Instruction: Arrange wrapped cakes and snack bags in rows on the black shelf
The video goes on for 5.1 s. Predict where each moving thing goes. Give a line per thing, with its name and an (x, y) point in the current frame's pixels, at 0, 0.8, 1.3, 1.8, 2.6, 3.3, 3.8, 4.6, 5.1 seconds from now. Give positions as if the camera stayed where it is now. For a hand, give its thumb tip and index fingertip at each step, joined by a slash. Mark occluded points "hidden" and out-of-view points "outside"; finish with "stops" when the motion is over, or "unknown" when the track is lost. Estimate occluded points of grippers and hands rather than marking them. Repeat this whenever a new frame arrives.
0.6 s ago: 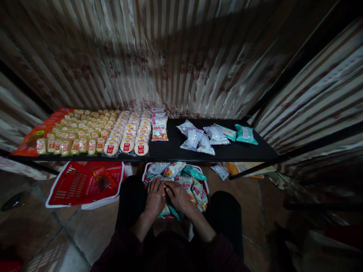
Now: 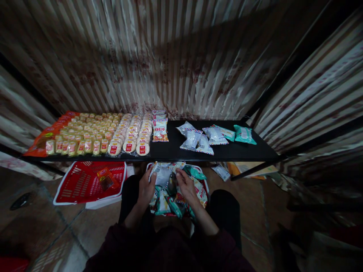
white snack bag with striped edges: (162, 175) (169, 173) (170, 167) (179, 181) (178, 177) (173, 170) (172, 169) (173, 164) (172, 160)
left hand: (154, 173)/(156, 169) (157, 170)/(160, 168) (160, 170)/(162, 165) (171, 193)/(180, 179) (175, 180)/(173, 173) (170, 174)/(169, 171) (171, 175)/(170, 171) (166, 169)/(165, 167) (172, 171)/(170, 162)
right hand: (177, 173)/(175, 169) (180, 173)/(180, 172) (183, 171)/(184, 170) (185, 171)/(181, 169) (184, 170)/(182, 164) (179, 172)/(179, 164) (179, 171)/(178, 165) (182, 168)/(182, 164) (180, 168)/(182, 160)

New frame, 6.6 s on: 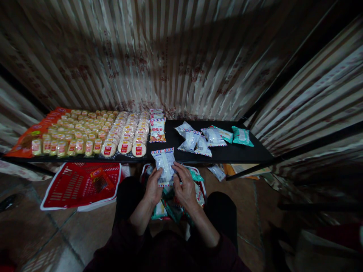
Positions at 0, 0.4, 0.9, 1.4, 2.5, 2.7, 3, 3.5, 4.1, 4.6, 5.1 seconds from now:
white snack bag with striped edges: (164, 166) (164, 166) (164, 164) (169, 163) (174, 164) (172, 163) (170, 160) (169, 149) (165, 138) (164, 133) (160, 134)
left hand: (164, 169)/(165, 165) (162, 169)/(163, 165) (164, 169)/(161, 161) (160, 171)/(162, 162) (165, 160)/(164, 158) (167, 158)/(167, 156) (167, 157)/(165, 154) (165, 146)/(165, 143) (160, 136)/(159, 133) (160, 143)/(159, 134) (158, 143)/(157, 134)
right hand: (176, 175)/(171, 166) (175, 175)/(172, 167) (175, 175)/(173, 165) (169, 177)/(174, 164) (179, 172)/(180, 164) (178, 172)/(177, 164) (174, 166)/(172, 160) (172, 152)/(170, 149) (168, 140)/(167, 138) (168, 135)/(167, 134) (165, 136)/(165, 134)

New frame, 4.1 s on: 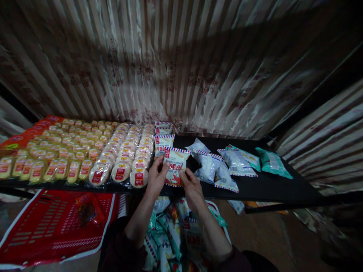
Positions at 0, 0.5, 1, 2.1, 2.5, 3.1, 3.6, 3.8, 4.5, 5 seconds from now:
white snack bag with striped edges: (175, 165) (173, 158) (168, 157) (165, 158) (166, 158) (167, 159) (167, 159) (167, 158) stops
left hand: (168, 162)/(167, 156) (167, 171)/(167, 159) (164, 170)/(163, 157) (166, 171)/(162, 157) (166, 171)/(162, 156) (166, 170)/(161, 155) stops
right hand: (179, 170)/(177, 164) (179, 162)/(177, 157) (174, 161)/(173, 157) (171, 159)/(172, 155) (171, 158)/(175, 152) (170, 159)/(174, 153) (169, 159)/(172, 153) (168, 159)/(172, 153) (168, 155)/(171, 149) (168, 154)/(169, 150)

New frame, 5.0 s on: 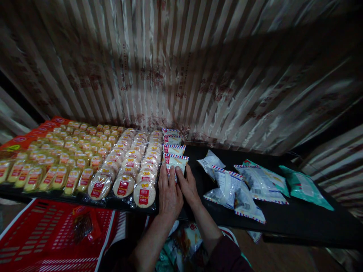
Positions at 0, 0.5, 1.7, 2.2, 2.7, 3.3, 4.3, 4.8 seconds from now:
white snack bag with striped edges: hidden hidden hidden hidden hidden (196, 236) (195, 245) (209, 260)
left hand: (175, 184)/(173, 167) (174, 184)/(173, 167) (176, 187)/(175, 171) (176, 186)/(175, 170) (180, 198)/(182, 181) (191, 247)/(197, 237) (184, 265)/(187, 256) outside
right hand: (178, 167)/(179, 162) (177, 167)/(178, 163) (179, 180)/(181, 168) (182, 187)/(185, 173) (191, 209)/(191, 192) (211, 251)/(204, 234) (208, 261)/(199, 243) outside/(221, 243)

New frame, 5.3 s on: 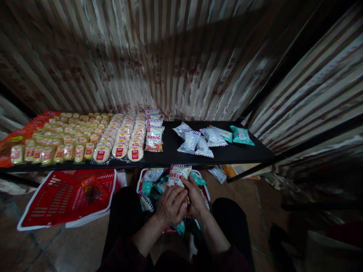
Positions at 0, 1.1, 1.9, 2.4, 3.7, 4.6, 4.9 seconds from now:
white snack bag with striped edges: (179, 179) (173, 164) (172, 157) (168, 152) (171, 146) (165, 149) (168, 150)
left hand: (183, 204)/(188, 193) (172, 155)/(171, 154) (169, 152)/(170, 149) (165, 150)/(165, 148) (164, 153)/(163, 145) (164, 152)/(166, 149) (164, 152)/(167, 148)
right hand: (181, 177)/(182, 173) (182, 158)/(179, 157) (176, 144)/(176, 146) (175, 150)/(172, 149) (174, 157)/(178, 148) (165, 167)/(166, 152) (168, 165)/(169, 151)

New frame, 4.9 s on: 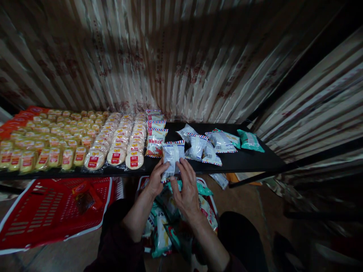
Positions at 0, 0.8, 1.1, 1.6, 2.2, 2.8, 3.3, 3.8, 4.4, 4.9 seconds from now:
white snack bag with striped edges: (173, 159) (179, 159) (177, 159) (172, 158) (162, 149) (160, 151) (159, 150) (160, 150) (159, 149) (158, 146)
left hand: (169, 162)/(172, 156) (174, 167)/(172, 154) (168, 163)/(165, 150) (164, 161)/(162, 150) (155, 156)/(154, 147) (153, 159)/(152, 149) (157, 156)/(150, 145) (159, 157)/(154, 144) (162, 153)/(162, 142) (161, 153)/(159, 143)
right hand: (174, 178)/(176, 162) (176, 174)/(182, 163) (179, 171)/(183, 160) (179, 167)/(180, 158) (166, 159)/(170, 151) (164, 161)/(167, 153) (164, 161)/(166, 153) (163, 160)/(166, 150) (169, 158)/(167, 149) (167, 144)/(164, 137)

